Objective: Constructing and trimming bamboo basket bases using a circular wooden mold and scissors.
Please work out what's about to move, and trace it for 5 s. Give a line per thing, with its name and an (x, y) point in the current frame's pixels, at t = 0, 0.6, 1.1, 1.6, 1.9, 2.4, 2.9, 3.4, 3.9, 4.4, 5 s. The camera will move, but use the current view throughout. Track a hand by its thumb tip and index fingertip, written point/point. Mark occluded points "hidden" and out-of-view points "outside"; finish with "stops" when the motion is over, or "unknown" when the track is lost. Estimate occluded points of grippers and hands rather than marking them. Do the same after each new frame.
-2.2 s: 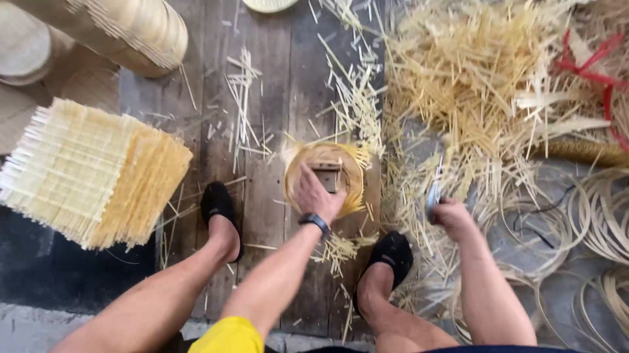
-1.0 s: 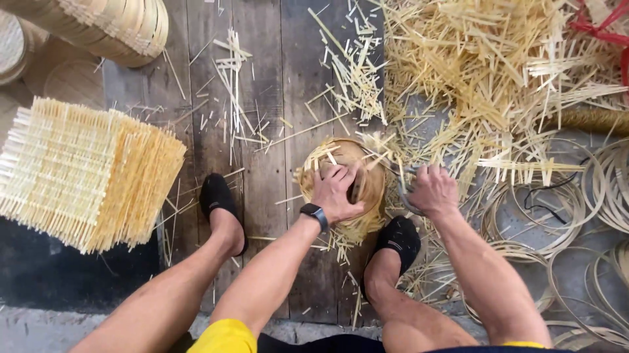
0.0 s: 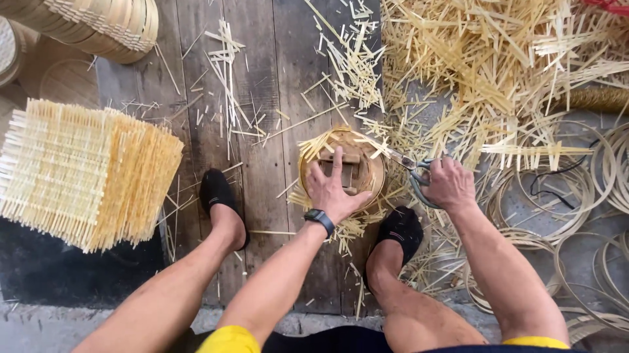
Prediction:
left hand: (368, 199)/(334, 149) (339, 203)/(360, 158) (365, 192)/(346, 156) (345, 209)/(355, 164) (354, 199)/(347, 145) (347, 207)/(363, 156) (347, 212)/(373, 167) (348, 216)/(373, 167) (345, 218)/(372, 170) (334, 213)/(373, 175) (363, 205)/(343, 152)
right hand: (419, 178)/(437, 175) (402, 178)/(423, 161) (402, 175)/(425, 164) (417, 182)/(427, 177) (406, 177)/(425, 167) (418, 181)/(432, 177) (423, 178)/(432, 164) (417, 176)/(433, 170) (422, 180)/(436, 175) (424, 170)/(436, 173) (409, 187)/(430, 184)

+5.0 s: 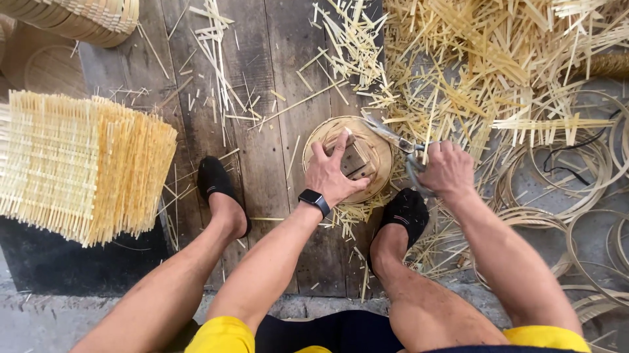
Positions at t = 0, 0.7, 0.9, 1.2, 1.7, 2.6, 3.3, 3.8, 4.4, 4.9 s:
large metal scissors: (406, 147) (450, 121) (452, 123) (441, 133) stops
circular wooden mold: (348, 160) (351, 161) (348, 162) (351, 172) (354, 169) (354, 157) (357, 160) (355, 158) (418, 156) (375, 171)
round woven bamboo basket base: (348, 160) (351, 161) (348, 162) (351, 170) (354, 169) (354, 157) (352, 152) (348, 151) (315, 156) hidden
left hand: (365, 184)/(343, 130) (360, 166)/(349, 119) (359, 129)/(353, 105) (357, 146)/(360, 129) (319, 146)/(311, 135) (334, 189)/(337, 187) (320, 152)/(326, 139) (318, 140)/(328, 133) (282, 174)/(288, 170) (357, 162)/(365, 178)
right hand: (415, 163)/(438, 158) (437, 152)/(469, 150) (437, 161)/(458, 155) (392, 167)/(396, 162) (394, 173)/(403, 165) (383, 184)/(380, 186) (347, 179)/(378, 142) (350, 177)/(379, 140) (445, 169)/(446, 139) (401, 178)/(402, 150)

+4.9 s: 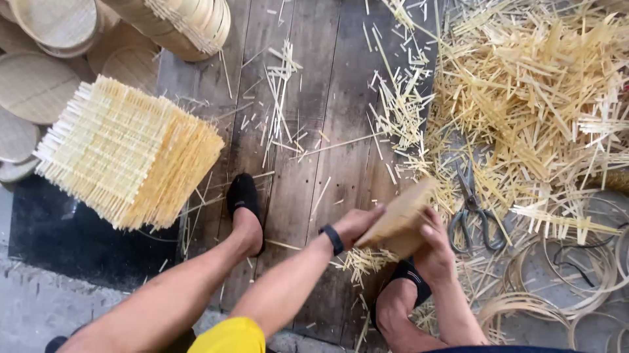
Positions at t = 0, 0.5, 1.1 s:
circular wooden mold: (399, 220) (361, 197) (355, 191)
square woven bamboo mat: (103, 149) (103, 149) (92, 85)
left hand: (381, 206)/(385, 223) (194, 148)/(163, 117) (220, 157)/(219, 149)
right hand: (427, 233)/(428, 207) (392, 218)/(387, 214) (401, 214)/(395, 208)

